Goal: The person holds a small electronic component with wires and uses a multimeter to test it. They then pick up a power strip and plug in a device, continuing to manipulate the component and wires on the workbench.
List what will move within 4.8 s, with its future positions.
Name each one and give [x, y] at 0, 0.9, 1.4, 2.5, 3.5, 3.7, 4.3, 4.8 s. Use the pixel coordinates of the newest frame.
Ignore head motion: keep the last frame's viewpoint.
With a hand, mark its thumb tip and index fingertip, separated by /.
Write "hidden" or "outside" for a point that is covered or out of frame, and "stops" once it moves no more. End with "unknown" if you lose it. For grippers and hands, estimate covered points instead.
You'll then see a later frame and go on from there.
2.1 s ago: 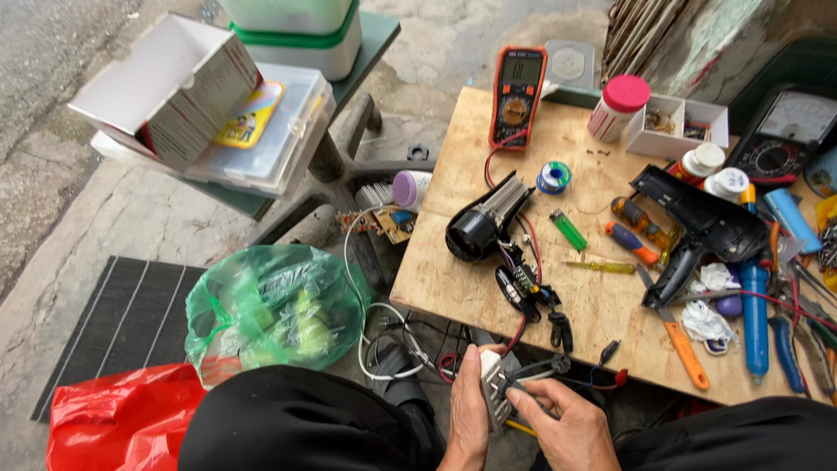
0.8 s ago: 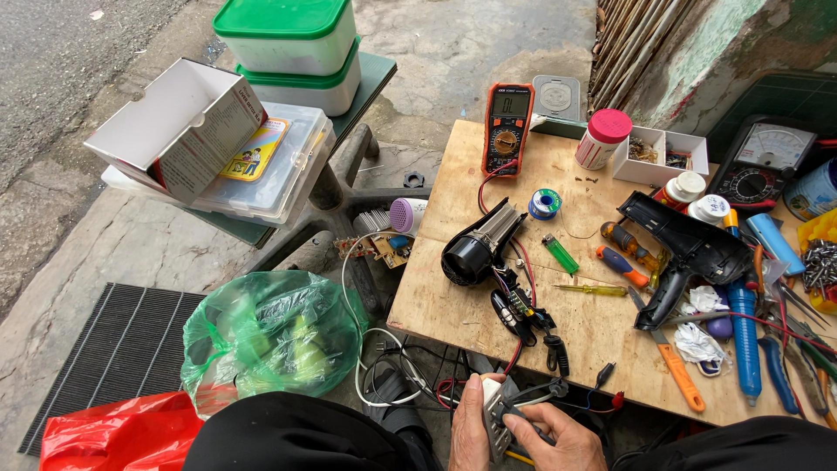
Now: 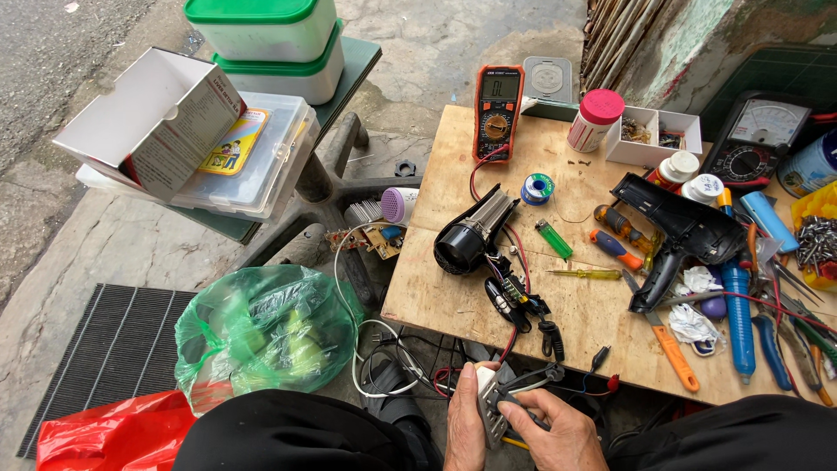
white power strip: [490, 404] [490, 403] [471, 407] [485, 414] stops
black power plug with cord: [511, 402] [511, 400] [525, 393] [598, 294] stops
black and yellow wired switch: [515, 290] [515, 290] [515, 290] [515, 290] [515, 290] [515, 290] [515, 290] [485, 299]
black oval switch cover panel: [505, 304] [505, 304] [505, 304] [505, 304] [505, 304] [505, 304] [505, 304] [501, 347]
left hand: [464, 368]/[501, 372] [464, 368]/[499, 371] [430, 372]/[468, 363] [440, 384]/[436, 374] [471, 338]/[477, 330] [469, 341]/[476, 335] [486, 328]/[492, 324] [469, 290]/[477, 299]
right hand: [506, 409]/[509, 407] [504, 408]/[506, 405] [530, 399]/[531, 399] [615, 303]/[614, 285] [539, 316]/[551, 304] [560, 311]/[560, 303] [541, 323]/[549, 308] [488, 348]/[497, 324]

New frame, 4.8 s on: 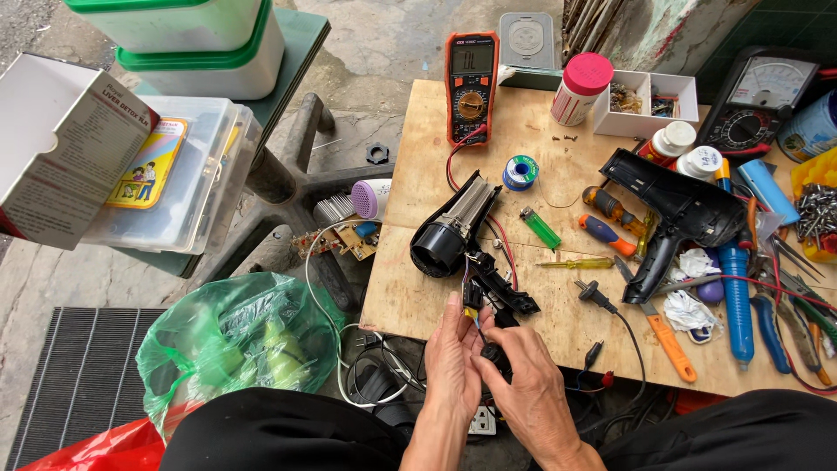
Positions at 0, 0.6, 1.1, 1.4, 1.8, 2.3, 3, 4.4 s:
black oval switch cover panel: [492, 353] [492, 300] [497, 307] [498, 295] [502, 296] [501, 297] [499, 301] [505, 312]
left hand: [454, 297]/[463, 303] [462, 294]/[464, 295] stops
right hand: [477, 360]/[485, 333] [474, 294]/[472, 286] [475, 302]/[471, 297] [477, 287]/[474, 281] [481, 289]/[476, 282] [482, 290]/[478, 282] [479, 295]/[478, 287] [487, 307]/[484, 304]

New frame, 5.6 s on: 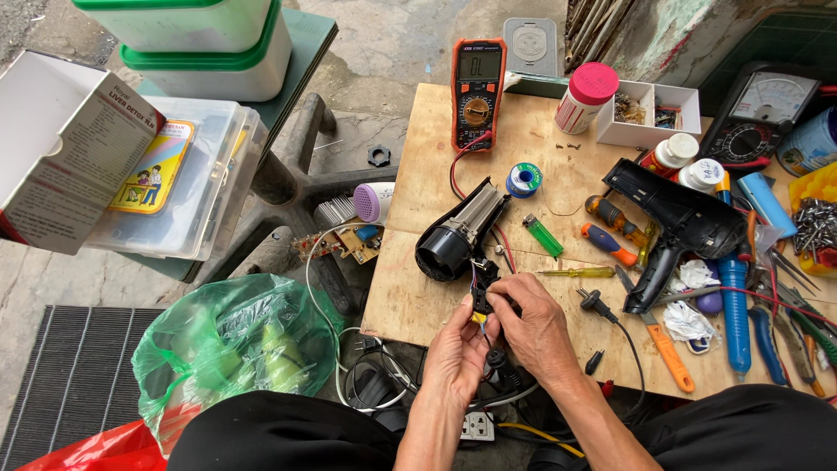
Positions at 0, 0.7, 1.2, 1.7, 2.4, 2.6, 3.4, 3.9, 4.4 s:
black power plug with cord: [594, 302] [594, 302] [594, 302] [594, 302] [594, 302] [594, 302] [594, 302] [594, 302] [616, 287]
black and yellow wired switch: [481, 306] [489, 305] [488, 306] [489, 306] [484, 307] [483, 309] [481, 307] [476, 309] [464, 306]
black hair dryer shell half: [679, 217] [679, 217] [679, 217] [679, 217] [679, 219] [679, 216] [836, 240] [805, 246] [805, 246]
left hand: [472, 299]/[476, 299] [476, 303]/[488, 301] [476, 305]/[488, 303] [478, 304]/[490, 302] [472, 306]/[484, 302] [471, 305]/[481, 302] [470, 304]/[482, 302] [465, 304]/[476, 301] [452, 302]/[462, 298]
right hand: [492, 297]/[488, 296] [535, 308]/[529, 286] [558, 315]/[551, 306] [686, 317]/[675, 318] [638, 261]/[668, 281] [648, 256]/[660, 273] [781, 271]/[798, 284] [697, 272]/[702, 268] [606, 299]/[631, 284]

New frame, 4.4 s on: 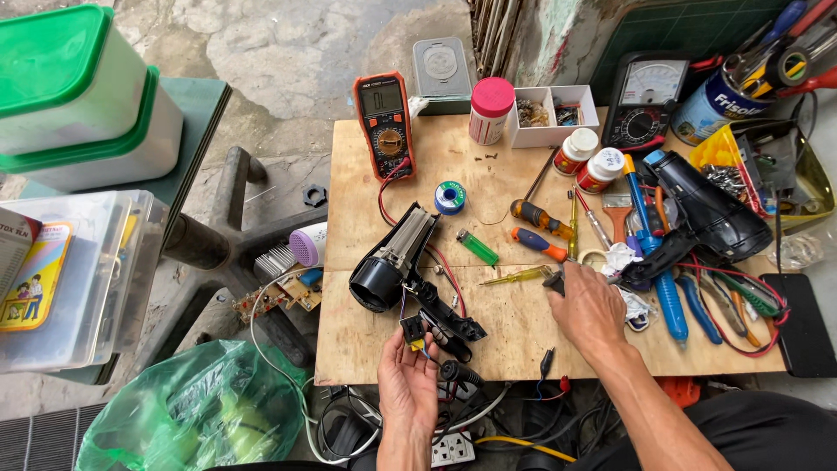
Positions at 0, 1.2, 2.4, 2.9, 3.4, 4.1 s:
black and yellow wired switch: [413, 332] [416, 326] [418, 328] [420, 328] [422, 329] [431, 329]
black oval switch cover panel: [451, 343] [503, 338] [529, 322] [533, 319] [534, 305] [515, 301]
left hand: [400, 332]/[411, 324] [402, 325]/[412, 321] [404, 327]/[412, 323] [406, 327]/[413, 324] [408, 327]/[418, 323] [418, 330]/[431, 322]
right hand: [548, 295]/[568, 276] [521, 361]/[530, 343] [536, 316]/[530, 309] [535, 313]/[533, 311] [555, 296]/[534, 292] [529, 302]/[527, 295]

